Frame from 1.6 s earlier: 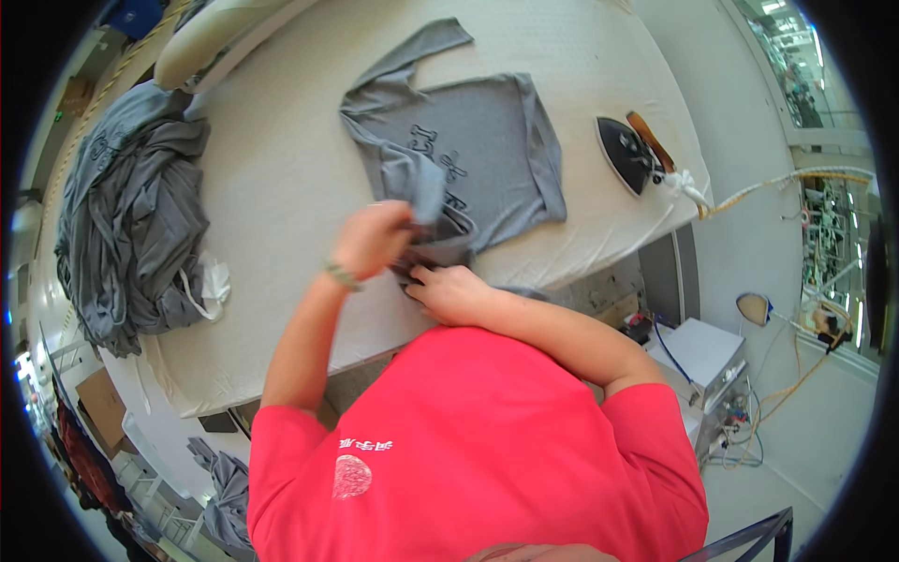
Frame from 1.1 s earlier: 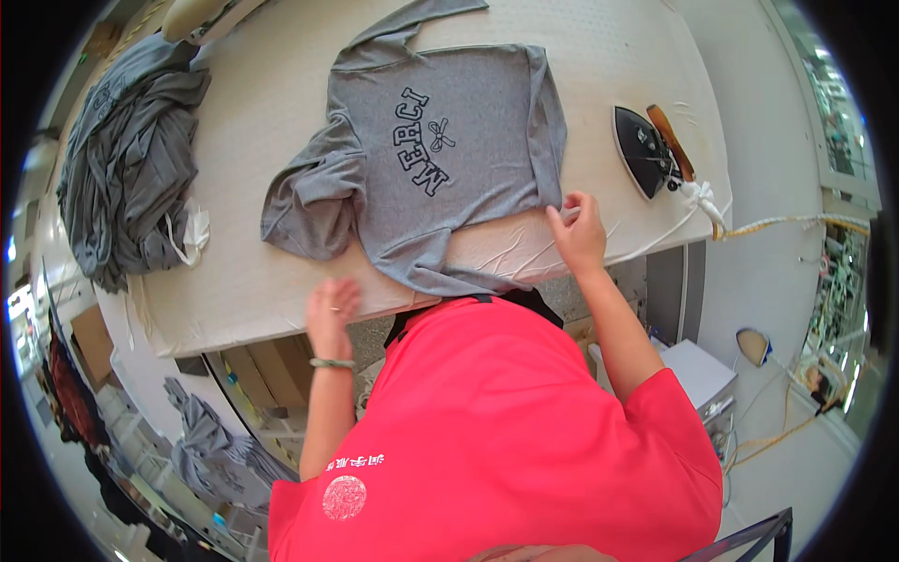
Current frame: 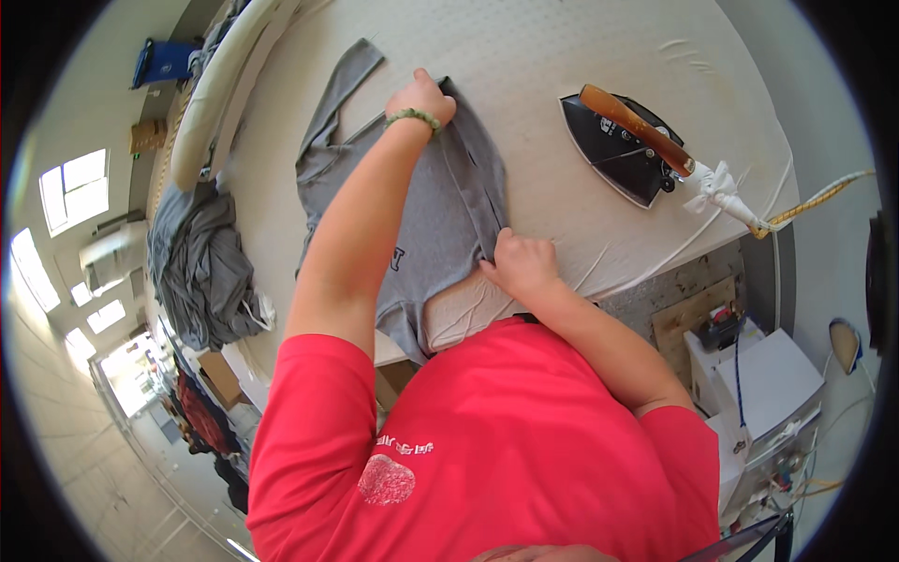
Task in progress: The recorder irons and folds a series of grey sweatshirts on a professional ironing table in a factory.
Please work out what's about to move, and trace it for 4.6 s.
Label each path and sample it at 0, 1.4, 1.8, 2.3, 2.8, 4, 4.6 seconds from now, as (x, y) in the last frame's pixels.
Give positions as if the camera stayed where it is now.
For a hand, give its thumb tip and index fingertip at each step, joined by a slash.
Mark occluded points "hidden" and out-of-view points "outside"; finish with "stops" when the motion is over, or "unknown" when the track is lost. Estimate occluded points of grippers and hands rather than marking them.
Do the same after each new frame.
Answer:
grey MERCI hooded sweatshirt: (419, 204) (388, 216) (388, 214) (387, 215) (388, 212) (412, 219) (409, 217)
left hand: (447, 92)/(418, 79) (404, 66)/(412, 61) (420, 63)/(428, 64) (419, 74)/(412, 69) (426, 72)/(421, 69) (443, 92)/(437, 84) (451, 94)/(444, 88)
right hand: (488, 261)/(511, 248) (489, 282)/(481, 275) (527, 258)/(537, 252) (523, 243)/(533, 232) (504, 260)/(514, 246) (470, 86)/(486, 88) (465, 84)/(469, 78)

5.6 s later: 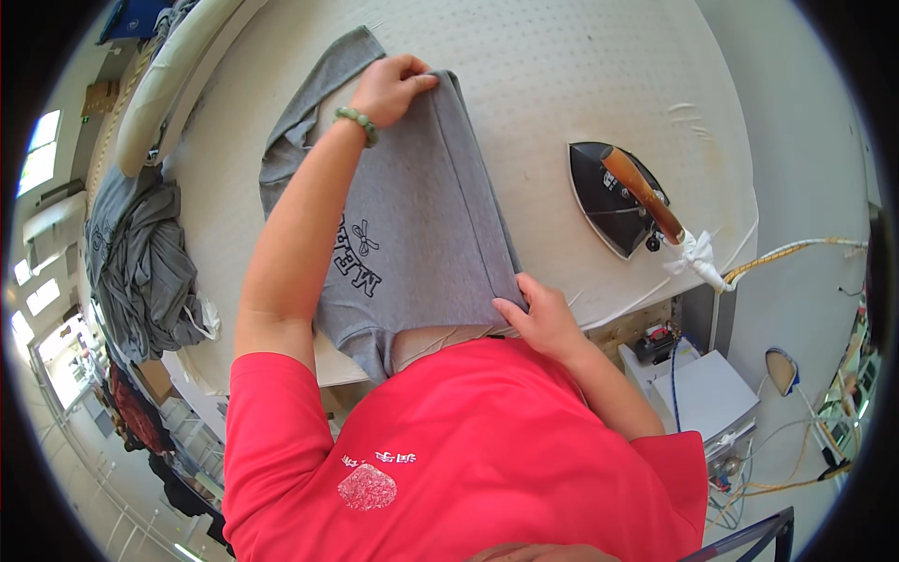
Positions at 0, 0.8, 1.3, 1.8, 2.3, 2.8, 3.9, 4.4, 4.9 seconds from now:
grey MERCI hooded sweatshirt: (365, 236) (357, 229) (363, 237) (364, 240) (368, 232) (365, 237) (349, 240) (333, 285) (346, 274)
left hand: (435, 83)/(427, 78) (468, 156)/(454, 118) (487, 148)/(457, 107) (515, 266)/(502, 223) (526, 272)/(510, 227) (447, 324)/(436, 306) (349, 323)/(355, 326) (355, 326)/(358, 331) (353, 330)/(353, 336)
right hand: (499, 303)/(517, 293) (487, 167)/(489, 171) (507, 262)/(510, 262) (514, 263)/(515, 238) (433, 134)/(446, 82) (490, 246)/(491, 202) (303, 310)/(286, 305) (281, 299)/(279, 297) (309, 286)/(307, 285)

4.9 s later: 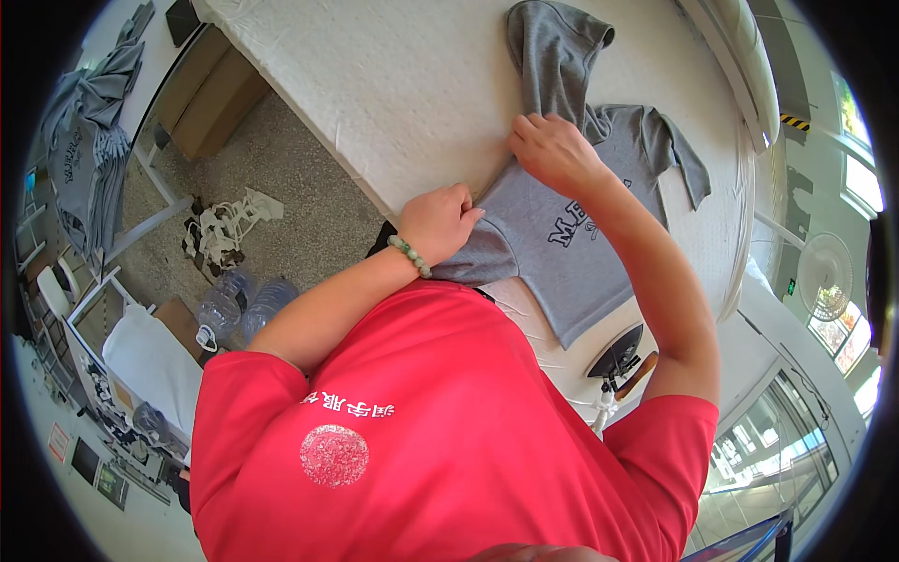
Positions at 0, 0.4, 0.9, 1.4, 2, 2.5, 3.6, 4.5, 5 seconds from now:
left hand: (480, 211)/(464, 209) (477, 205)/(488, 180) (483, 224)/(491, 214) (478, 216)/(479, 207) (480, 216)/(478, 209) (483, 203)/(468, 190) (464, 196)/(450, 190) (460, 198)/(444, 195) (459, 199)/(442, 197)
right hand: (526, 149)/(527, 145) (518, 172)/(519, 153) (535, 285)/(541, 276) (511, 269)/(512, 265) (505, 251)/(511, 245) (498, 247)/(503, 242) (481, 188)/(503, 151) (491, 191)/(505, 152) (483, 222)/(482, 216)

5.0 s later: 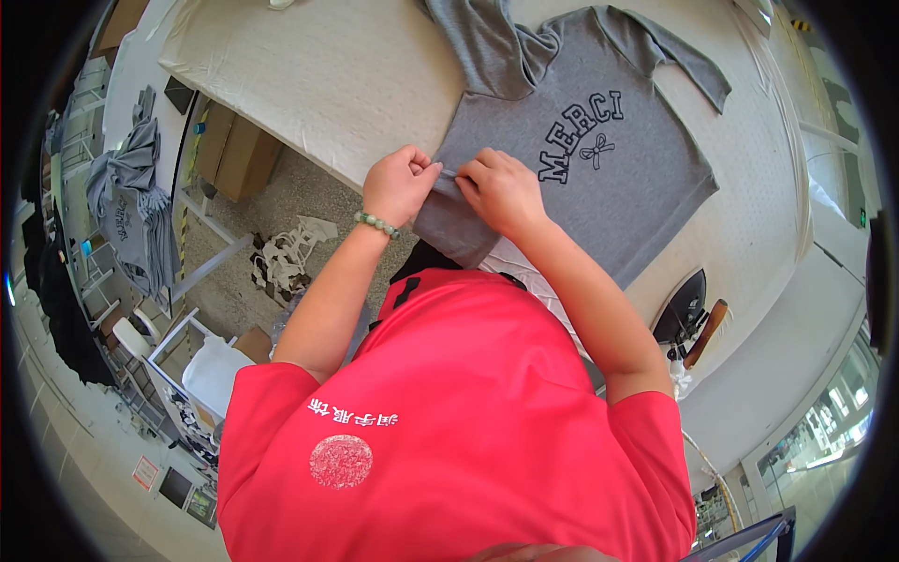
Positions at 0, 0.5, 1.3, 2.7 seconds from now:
left hand: (441, 166)/(426, 169) (443, 167)/(429, 170) (424, 233)/(413, 240) (525, 38)/(516, 35)
right hand: (470, 182)/(468, 176) (492, 199)/(499, 198) (454, 166)/(464, 122) (589, 14)/(589, 11)

